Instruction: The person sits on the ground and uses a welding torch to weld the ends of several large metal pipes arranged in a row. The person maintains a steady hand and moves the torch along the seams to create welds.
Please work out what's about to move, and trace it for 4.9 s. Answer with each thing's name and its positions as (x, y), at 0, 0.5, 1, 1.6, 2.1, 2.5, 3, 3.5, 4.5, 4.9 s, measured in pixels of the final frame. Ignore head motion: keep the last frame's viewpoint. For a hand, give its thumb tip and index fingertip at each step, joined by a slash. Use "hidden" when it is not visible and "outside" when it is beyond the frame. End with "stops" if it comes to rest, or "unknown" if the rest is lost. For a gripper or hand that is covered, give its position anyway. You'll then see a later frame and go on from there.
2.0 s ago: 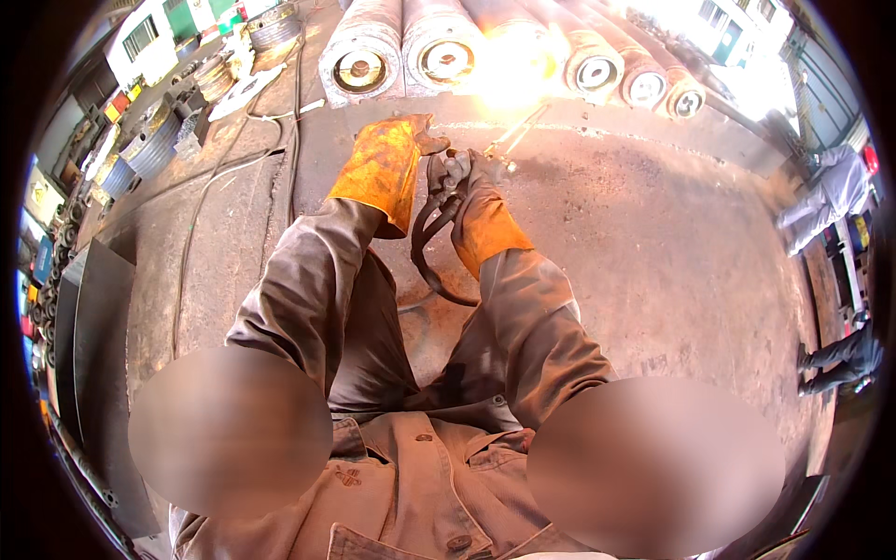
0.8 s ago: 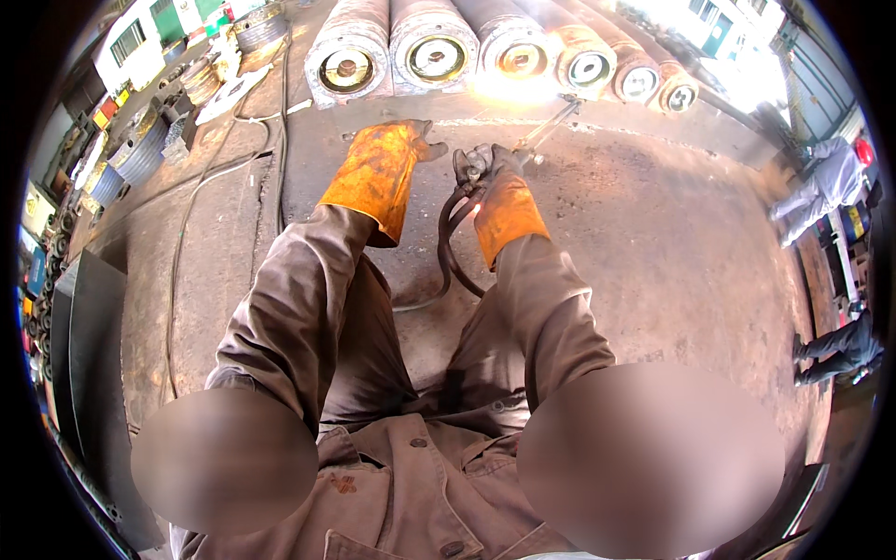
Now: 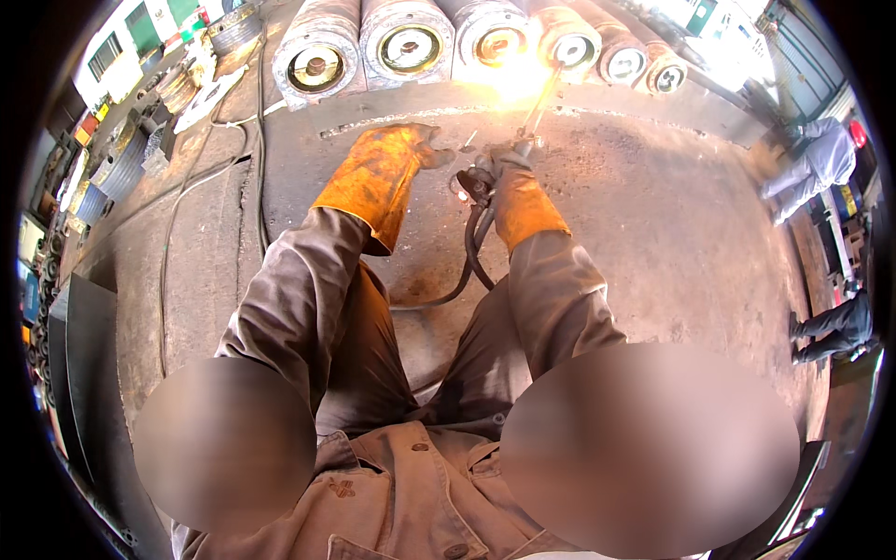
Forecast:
gas welding torch with hoses: (524, 139) (514, 140) (516, 143) (522, 137) (529, 130) (528, 129) (526, 125) (529, 123) (512, 117) (501, 120)
left hand: (442, 159)/(426, 125) (441, 165)/(424, 132) (439, 167)/(425, 140) (425, 167)/(418, 156) (438, 173)/(420, 154) (425, 162)/(422, 154) (426, 167)/(409, 158) (425, 161)/(420, 153) stops
right hand: (501, 141)/(485, 159) (491, 146)/(483, 159) (484, 151)/(483, 166) (486, 140)/(486, 151) (495, 139)/(484, 149) (495, 137)/(489, 144) (487, 142)/(495, 150) (494, 140)/(500, 150) (484, 141)/(483, 151) (477, 147)/(474, 160)

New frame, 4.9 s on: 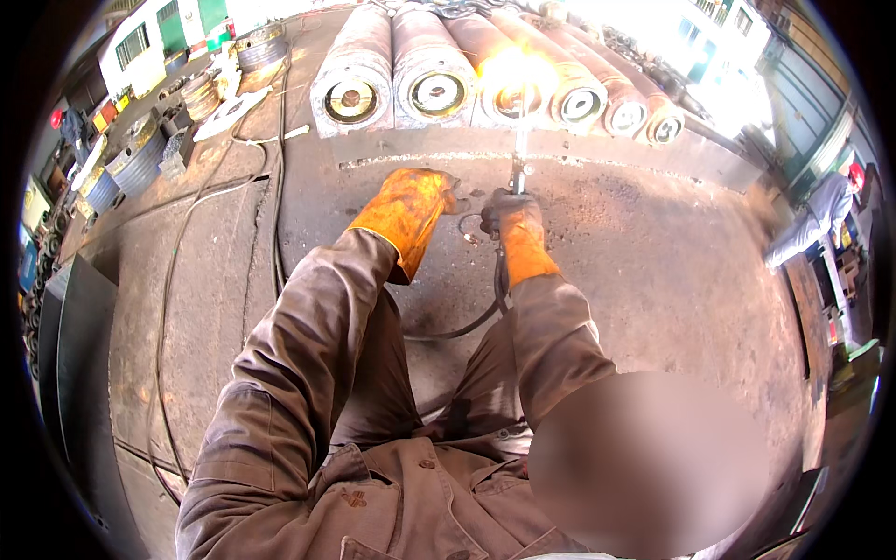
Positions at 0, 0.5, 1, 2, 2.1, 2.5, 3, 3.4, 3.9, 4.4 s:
left hand: (447, 203)/(441, 191) (448, 190)/(446, 195) (450, 197)/(448, 198) (459, 206)/(452, 201) (455, 209)/(446, 201) (465, 213)/(447, 198) (455, 210)/(443, 203) (465, 215)/(449, 201) stops
right hand: (494, 191)/(491, 203) (499, 195)/(490, 212) (510, 194)/(507, 216) (513, 194)/(504, 208) (506, 193)/(497, 208) (501, 189)/(496, 204) (505, 195)/(501, 212) (512, 190)/(505, 203) (506, 192)/(501, 201) (504, 193)/(498, 204)

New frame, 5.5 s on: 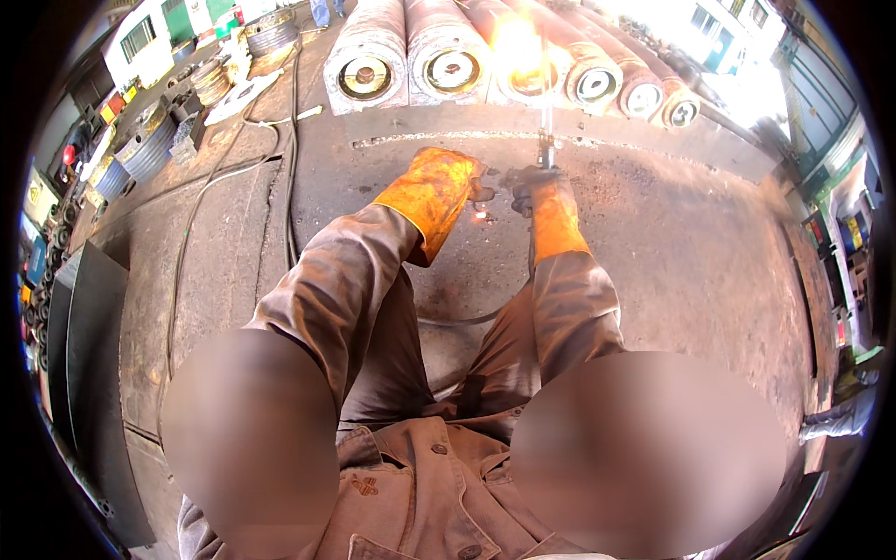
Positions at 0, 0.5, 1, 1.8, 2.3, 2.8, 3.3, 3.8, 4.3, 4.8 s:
gas welding torch with hoses: (547, 147) (546, 148) (540, 152) (549, 160) (534, 167) (549, 172) (539, 173) (566, 182) stops
left hand: (480, 187)/(469, 180) (487, 199)/(468, 182) (484, 196)/(470, 178) (496, 196)/(479, 179) (486, 197)/(471, 182) (495, 194)/(483, 178) (481, 217)/(475, 209) (511, 243)/(498, 235) (500, 198)/(504, 212) (477, 207)/(478, 209)
right hand: (530, 170)/(524, 183) (530, 171)/(529, 178) (525, 175)/(518, 184) (536, 189)/(537, 197) (531, 212)/(536, 212) (554, 214)/(554, 212) (544, 194)/(550, 203) (569, 200)/(573, 207) (574, 205)/(578, 204) (580, 205)/(583, 205)

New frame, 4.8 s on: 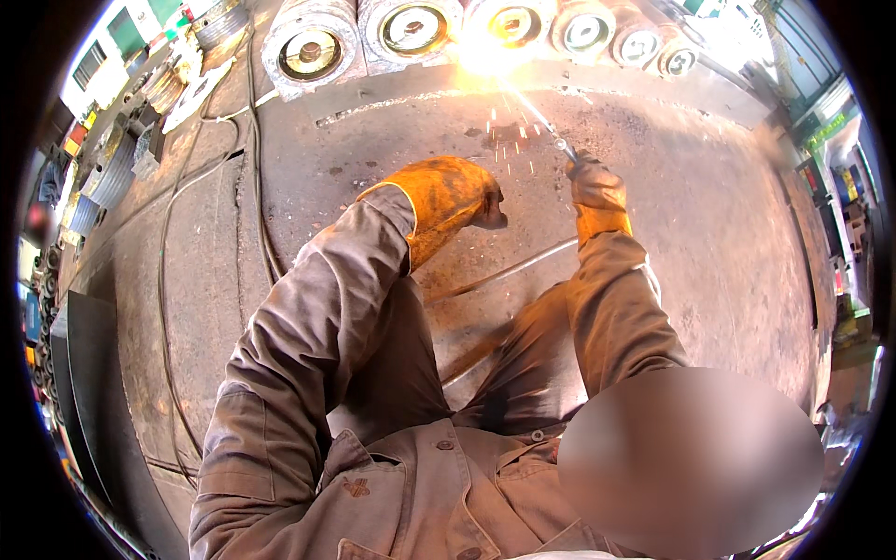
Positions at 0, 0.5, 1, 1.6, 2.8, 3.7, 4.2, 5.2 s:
gas welding torch with hoses: (563, 144) (562, 144) (560, 140) (560, 142) (576, 141) (561, 122) (580, 120) (561, 134)
left hand: (459, 178)/(460, 180) (454, 160)/(473, 176) (457, 158)/(481, 176) (458, 178)/(474, 190) (491, 215)/(484, 198) (449, 168)/(458, 172) (488, 215)/(476, 196) (475, 218)/(468, 199)
right hand: (575, 163)/(579, 163) (574, 168)/(577, 167) (572, 169)/(575, 168) (572, 166)/(578, 162) (588, 166)/(596, 164) (568, 144)/(572, 155) (557, 152)/(556, 164) (538, 162)/(546, 169)

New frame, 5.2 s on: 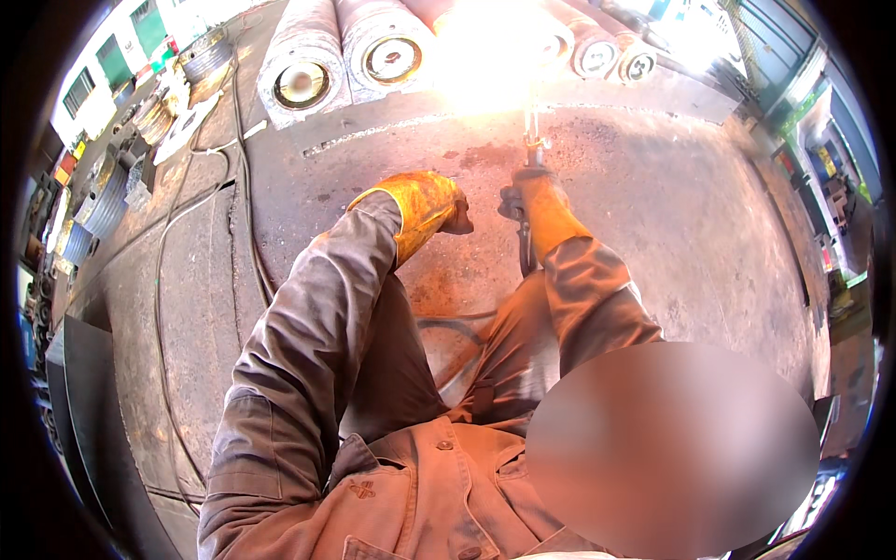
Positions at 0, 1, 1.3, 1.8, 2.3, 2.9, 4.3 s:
gas welding torch with hoses: (533, 146) (519, 152) (531, 156) (519, 154) (513, 155) (508, 151) (520, 135)
left hand: (460, 225)/(452, 210) (468, 227)/(451, 213) (472, 227)/(461, 212) (451, 220)/(438, 213) (449, 212)/(431, 203) (433, 216)/(416, 207) (430, 210)/(421, 207)
right hand: (515, 173)/(522, 178) (499, 178)/(511, 188) (500, 178)/(511, 187) (500, 174)/(515, 186) (512, 173)/(513, 183) (480, 152)/(473, 168) (500, 159)/(501, 175)

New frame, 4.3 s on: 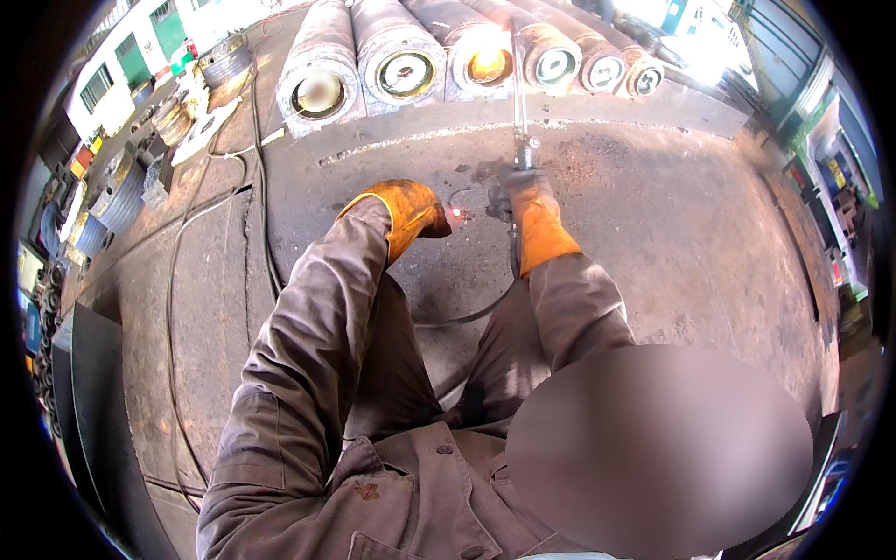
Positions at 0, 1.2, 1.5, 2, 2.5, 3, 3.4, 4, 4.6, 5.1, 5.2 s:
gas welding torch with hoses: (524, 148) (784, 293) (805, 398) (717, 192) (517, 138) (527, 126) (532, 132) (526, 119) (535, 111) (509, 107) (517, 113)
left hand: (435, 220)/(427, 216) (446, 217)/(431, 213) (385, 210)/(396, 193) (425, 171)/(435, 167) (409, 207)/(400, 198) (327, 291)/(321, 271) (355, 377)/(351, 362) (346, 386)/(345, 366) (333, 282)/(343, 247) (558, 155)/(550, 124) (572, 153)/(559, 122)
right hand: (504, 171)/(505, 188) (760, 299)/(755, 306) (789, 378)/(791, 377) (675, 184)/(667, 184) (516, 171)/(522, 182) (535, 180)/(540, 191) (531, 165)/(535, 175) (520, 154)/(524, 166) (527, 144)/(529, 156) (510, 170)/(515, 179) (510, 171)/(514, 179)

